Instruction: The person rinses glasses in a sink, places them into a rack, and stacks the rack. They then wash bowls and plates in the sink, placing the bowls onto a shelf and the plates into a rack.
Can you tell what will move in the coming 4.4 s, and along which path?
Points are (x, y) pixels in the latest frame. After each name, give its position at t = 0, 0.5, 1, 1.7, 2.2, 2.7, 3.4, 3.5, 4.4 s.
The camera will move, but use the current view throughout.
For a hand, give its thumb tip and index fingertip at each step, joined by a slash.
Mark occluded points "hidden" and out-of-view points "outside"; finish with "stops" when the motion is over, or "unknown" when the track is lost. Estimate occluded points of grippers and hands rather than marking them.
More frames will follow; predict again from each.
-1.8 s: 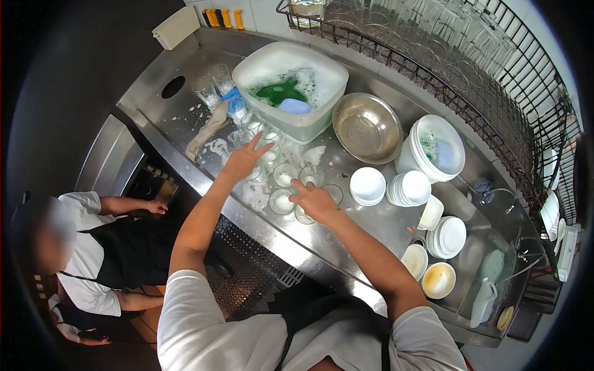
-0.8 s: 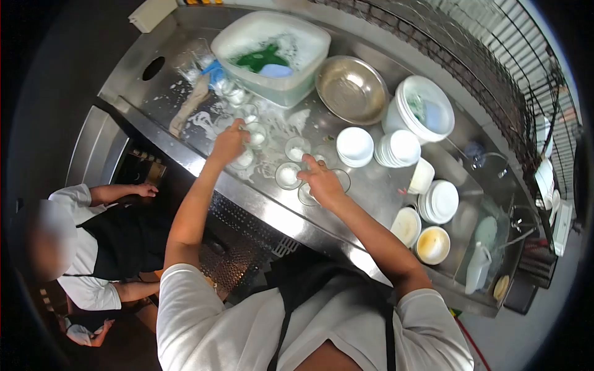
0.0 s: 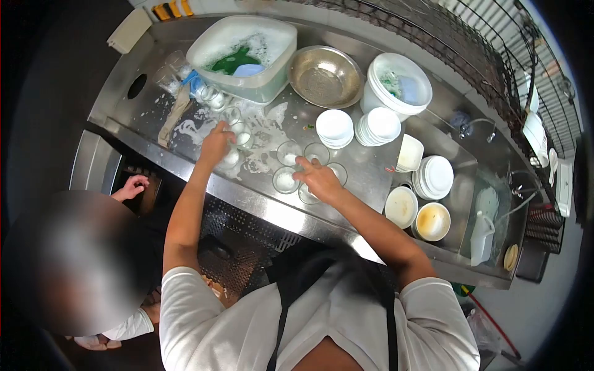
bunch of short clear glasses: (309, 171) (426, 207) (491, 229) (482, 212) (494, 212) (506, 177) (492, 230) (490, 230) (497, 218)
bunch of short clear glasses: (233, 139) (270, 160) (412, 210) (456, 187) (451, 177) (447, 177) (495, 202) (488, 204) (473, 191)
left hand: (225, 147)/(231, 143) (256, 167)/(265, 159) (399, 225)/(412, 216) (454, 193)/(460, 192) (454, 190)/(455, 188) (441, 175)/(441, 170) (493, 210)/(496, 207) (486, 211)/(490, 208) (470, 191)/(470, 185)
right hand: (311, 184)/(298, 179) (430, 227)/(424, 215) (490, 235)/(494, 228) (487, 217)/(484, 211) (500, 205)/(494, 192) (511, 186)/(510, 178) (487, 238)/(490, 231) (485, 237)/(488, 230) (502, 215)/(500, 210)

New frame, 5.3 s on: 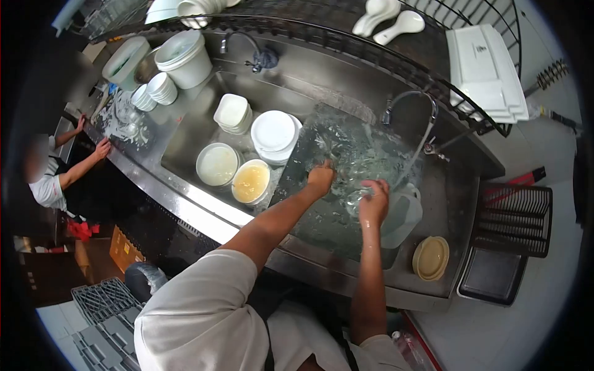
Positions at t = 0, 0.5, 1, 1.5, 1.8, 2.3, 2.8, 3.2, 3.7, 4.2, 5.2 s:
bunch of short clear glasses: (364, 199) (328, 208) (307, 169) (253, 115) (252, 134) (87, 246) hidden hidden hidden hidden (91, 365)
bunch of short clear glasses: (329, 162) (325, 131) (228, 121) (191, 140) (122, 212) hidden hidden hidden hidden hidden hidden
left hand: (324, 179)/(330, 174) (320, 132)/(329, 125) (223, 126)/(226, 121) (179, 147)/(180, 139) (112, 232)/(111, 219) unknown
right hand: (368, 198)/(365, 185) (338, 214)/(336, 203) (328, 165)/(316, 158) (273, 121)/(266, 113) (264, 140)/(259, 133) (93, 249)/(80, 236) unknown

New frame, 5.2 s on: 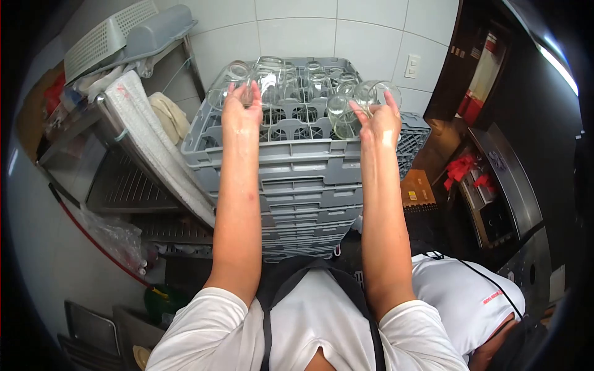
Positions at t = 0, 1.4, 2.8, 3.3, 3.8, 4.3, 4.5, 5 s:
bunch of short clear glasses: (362, 105) (346, 111) (353, 105) (353, 105) (356, 99) (349, 97) (346, 100) (343, 97)
bunch of short clear glasses: (246, 83) (254, 108) (265, 111) (265, 111) (265, 111) (260, 99) (260, 95) (276, 100)
left hand: (243, 85)/(231, 82) (243, 108)/(236, 99) (213, 126)/(226, 97) (219, 113)/(228, 86) (224, 116)/(220, 103) (257, 116)/(250, 85) (257, 110)/(246, 81) (295, 113)/(276, 103)
right hand: (371, 110)/(384, 94) (358, 104)/(353, 86) (383, 129)/(358, 105) (365, 135)/(383, 105) (364, 125)/(381, 111) (365, 132)/(380, 125) (363, 108)/(378, 101) (353, 111)/(366, 109)

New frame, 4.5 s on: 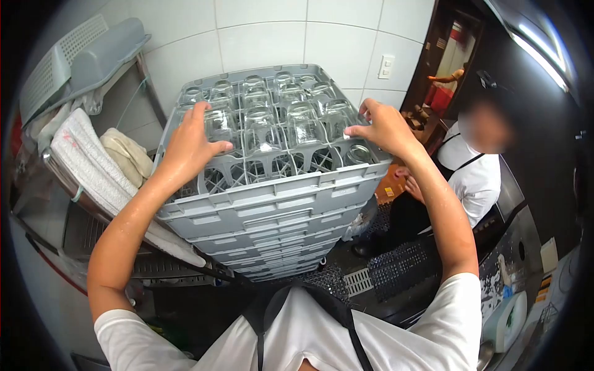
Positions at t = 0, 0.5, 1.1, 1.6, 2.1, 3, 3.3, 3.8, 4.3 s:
bunch of short clear glasses: (227, 125) (247, 129) hidden hidden hidden hidden hidden hidden hidden
short clear glass: hidden hidden (460, 330) (460, 330) (461, 332) outside outside outside outside
left hand: (226, 145)/(208, 109) (272, 145)/(249, 135) (308, 205)/(297, 222) (355, 273)/(346, 274) (376, 298)/(372, 293) outside outside outside outside
right hand: (350, 129)/(366, 119) (337, 132)/(351, 127) (315, 152)/(320, 147) (468, 332)/(475, 324) (452, 326)/(457, 327) outside outside outside outside

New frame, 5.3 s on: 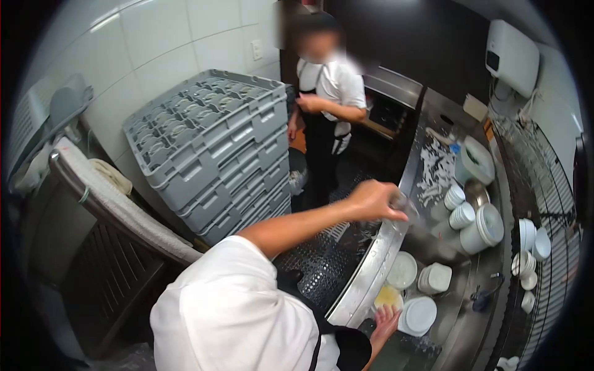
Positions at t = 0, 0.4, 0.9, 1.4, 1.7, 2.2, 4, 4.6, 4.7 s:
short clear glass: (397, 201) (255, 53) (224, 103) hidden hidden hidden hidden hidden hidden
tall clear glass: (457, 125) (457, 125) (457, 125) (457, 125) (457, 125) (457, 125) (473, 147) (384, 352) (377, 354)
tall clear glass: (463, 129) (463, 129) (463, 129) (463, 129) (463, 129) (463, 129) (485, 148) (391, 365) (387, 367)
left hand: (405, 220)/(395, 201) (269, 64)/(247, 56) (252, 98)/(224, 107) (263, 78)/(256, 76) (379, 200)/(377, 198) (432, 163)/(431, 163) (469, 140)/(469, 138) (390, 363)/(393, 360) (384, 363)/(386, 360)
right hand: (402, 312)/(393, 305) (396, 316)/(390, 314) (388, 308)/(384, 307) (386, 310)/(383, 308) (392, 297)/(390, 297) (393, 288)/(391, 290) (452, 221)/(458, 227) outside/(369, 370) outside/(361, 370)

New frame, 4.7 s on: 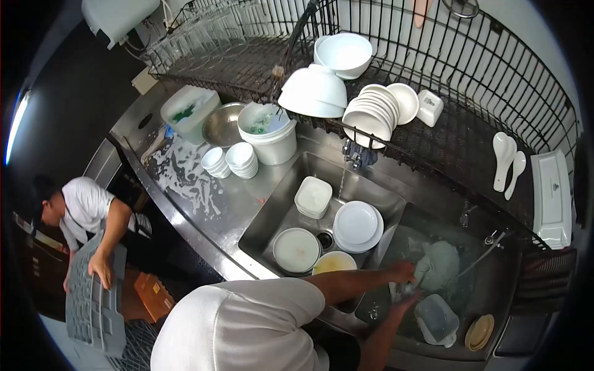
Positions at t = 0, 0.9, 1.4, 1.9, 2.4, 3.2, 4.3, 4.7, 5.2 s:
tall clear glass: (399, 290) (436, 255) (415, 289) (408, 295) (447, 238) (411, 296) (134, 62) (159, 54) (165, 59)
tall clear glass: (418, 275) (402, 235) (424, 273) (413, 272) (412, 226) (412, 275) (218, 202) (194, 173) (199, 133)
left hand: (412, 281)/(408, 276) (407, 224)/(411, 245) (423, 265)/(414, 274) (417, 271)/(405, 271) (405, 223)/(419, 236) (419, 275)/(406, 276) (195, 203)/(201, 198) (168, 172)/(174, 166) (169, 133)/(176, 129)
right hand: (419, 293)/(413, 290) (429, 249)/(448, 253) (434, 283)/(425, 280) (418, 284)/(408, 277) (438, 239)/(455, 227) (420, 283)/(411, 278) (132, 60)/(145, 25) (151, 51)/(162, 30) (154, 60)/(169, 37)

